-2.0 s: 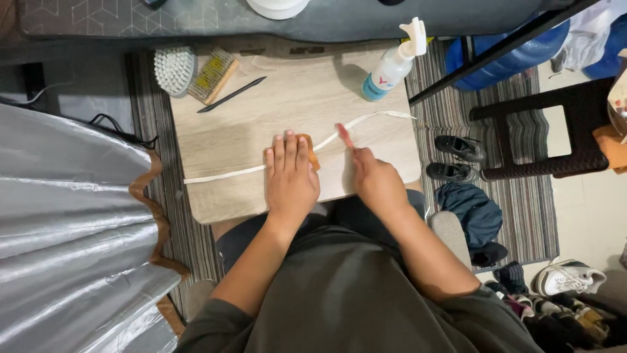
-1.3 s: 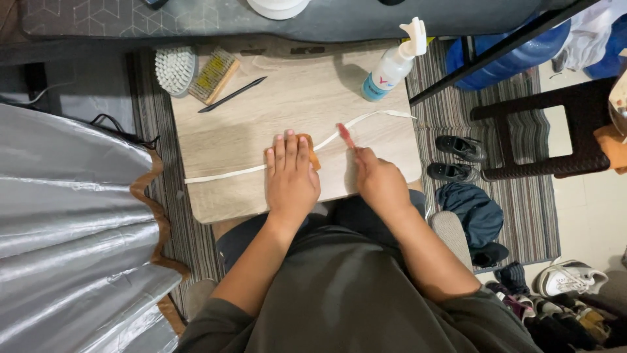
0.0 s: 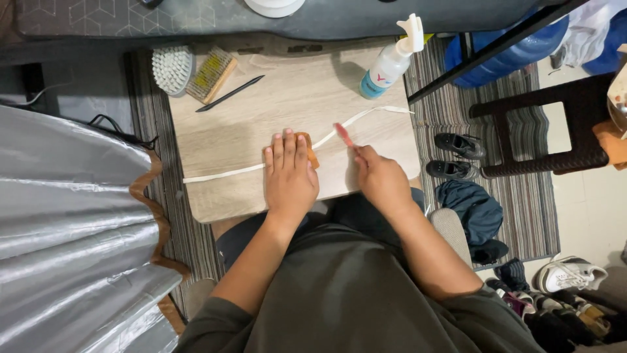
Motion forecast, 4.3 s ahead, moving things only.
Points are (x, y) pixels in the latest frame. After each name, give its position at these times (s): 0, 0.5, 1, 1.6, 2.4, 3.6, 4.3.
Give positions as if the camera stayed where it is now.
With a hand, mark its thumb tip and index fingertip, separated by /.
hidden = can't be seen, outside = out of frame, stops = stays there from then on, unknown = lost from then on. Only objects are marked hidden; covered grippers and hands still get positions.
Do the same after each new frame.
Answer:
red toothbrush: (352, 145) (338, 156) (330, 164) (341, 152) (330, 165) (344, 150) (344, 152)
right hand: (359, 160)/(360, 155) (345, 167)/(344, 162) (335, 175)/(334, 170) (347, 166)/(346, 160) (336, 176)/(336, 171) (350, 165)/(351, 160) (353, 166)/(354, 162)

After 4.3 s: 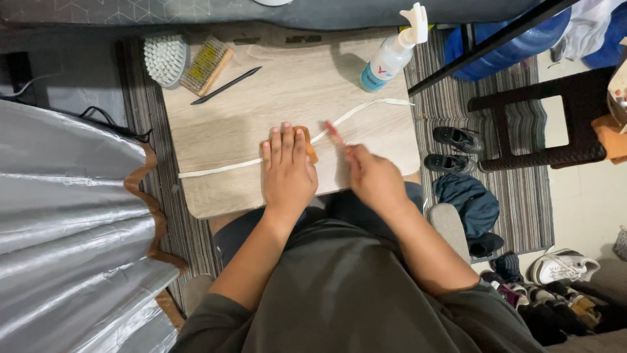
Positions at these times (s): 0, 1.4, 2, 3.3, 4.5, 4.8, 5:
red toothbrush: (343, 146) (362, 148) (362, 147) (361, 149) (357, 142) (365, 154) (373, 141)
small orange cloth: (302, 146) (293, 162) stops
white shoelace: (313, 140) (327, 129) stops
left hand: (308, 158)/(299, 132) (322, 135)/(345, 122) (321, 138)/(341, 121) stops
right hand: (352, 160)/(354, 156) (371, 158)/(364, 149) (369, 157)/(364, 148) (367, 158)/(363, 152) (364, 153)/(362, 146) (375, 163)/(373, 161) (378, 153)/(381, 145)

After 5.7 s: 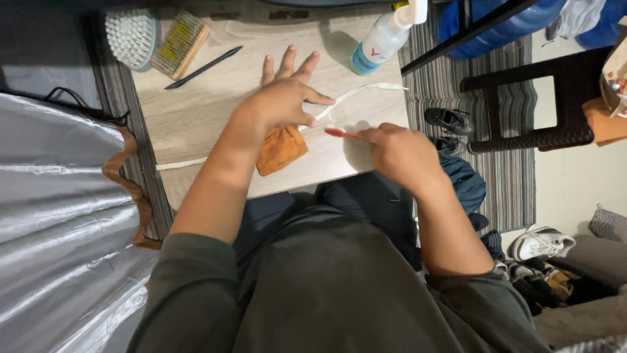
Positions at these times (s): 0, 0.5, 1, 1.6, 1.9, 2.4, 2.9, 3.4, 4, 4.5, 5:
red toothbrush: (359, 136) (354, 124) (350, 127) (354, 138) (351, 128) (333, 130) (324, 142) (324, 140) (327, 134) (344, 125) (329, 134)
small orange cloth: (281, 149) (281, 149) (281, 149) (281, 149) (281, 149) (290, 136) stops
white shoelace: (317, 118) (318, 118) (317, 118) (319, 118) (318, 116) (302, 127) stops
left hand: (311, 127)/(330, 107) (312, 127)/(331, 107) (310, 126)/(331, 107) (315, 129)/(330, 103) (312, 128)/(329, 99) (299, 150)/(282, 120) (297, 146)/(293, 120) (296, 144)/(289, 118) stops
right hand: (378, 144)/(358, 135) (368, 134)/(357, 118) (368, 141)/(354, 122) (367, 145)/(357, 140) (362, 143)/(363, 130) (340, 151)/(335, 138) (331, 156)/(330, 152) (331, 157)/(326, 146) (334, 155)/(329, 146) (352, 142)/(349, 133) (340, 151)/(336, 143)

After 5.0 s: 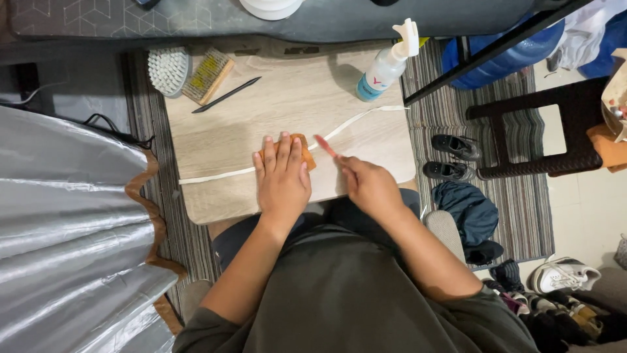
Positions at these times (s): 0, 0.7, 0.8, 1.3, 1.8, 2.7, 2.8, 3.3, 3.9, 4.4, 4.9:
red toothbrush: (335, 155) (342, 152) (351, 146) (329, 161) (338, 155) (335, 157) (351, 148) (329, 163) (326, 165) (333, 158) (352, 147)
right hand: (345, 170)/(341, 163) (351, 169)/(349, 161) (360, 162)/(358, 154) (339, 175)/(335, 168) (345, 174)/(342, 163) (342, 173)/(340, 165) (357, 164)/(356, 158) (337, 179)/(333, 170) (334, 181)/(331, 175) (339, 176)/(337, 171) (360, 164)/(359, 156)

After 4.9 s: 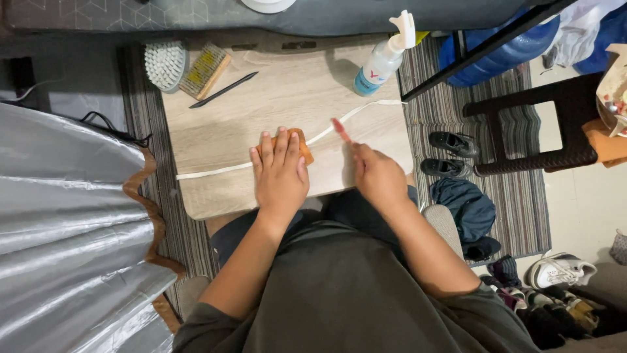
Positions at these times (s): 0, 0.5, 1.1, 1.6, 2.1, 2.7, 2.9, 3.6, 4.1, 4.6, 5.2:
red toothbrush: (349, 141) (340, 149) (338, 150) (327, 159) (333, 154) (341, 148) (326, 160) (326, 156) (338, 148) (354, 141) (329, 109)
right hand: (357, 158)/(356, 150) (347, 164)/(345, 158) (345, 165)/(345, 159) (333, 175)/(334, 170) (340, 170)/(339, 165) (349, 165)/(347, 157) (332, 176)/(330, 167) (330, 170)/(334, 169) (343, 164)/(344, 161) (363, 156)/(362, 149) (339, 123)/(335, 108)

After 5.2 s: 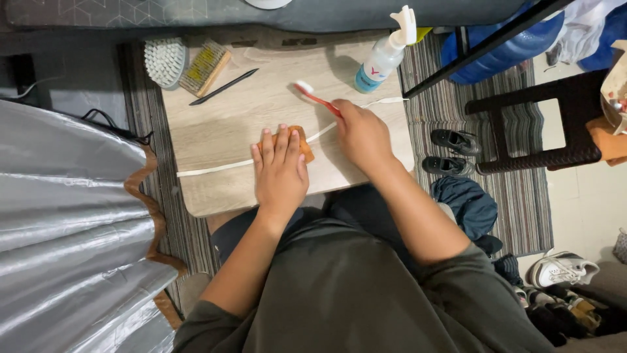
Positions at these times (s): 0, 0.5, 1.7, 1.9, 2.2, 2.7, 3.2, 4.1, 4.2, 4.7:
red toothbrush: (330, 107) (304, 81) stops
small orange cloth: (294, 145) (293, 146) (330, 122) (327, 123) (321, 126) (295, 140) (281, 129) (306, 157) (305, 158) (325, 127)
white shoelace: (309, 139) (309, 140) (303, 143) (298, 143) (293, 146) (320, 131) (296, 141) (296, 140) (296, 140) (269, 153)
left hand: (302, 156)/(296, 133) (303, 158)/(296, 133) (346, 136)/(348, 111) (338, 139)/(341, 113) (332, 142)/(334, 118) (311, 150)/(307, 131) (276, 139)/(275, 121) (302, 162)/(299, 148) (317, 170)/(299, 149) (329, 138)/(325, 125)
right hand: (340, 121)/(336, 105) (314, 89)/(310, 84) (360, 133)/(349, 113) stops

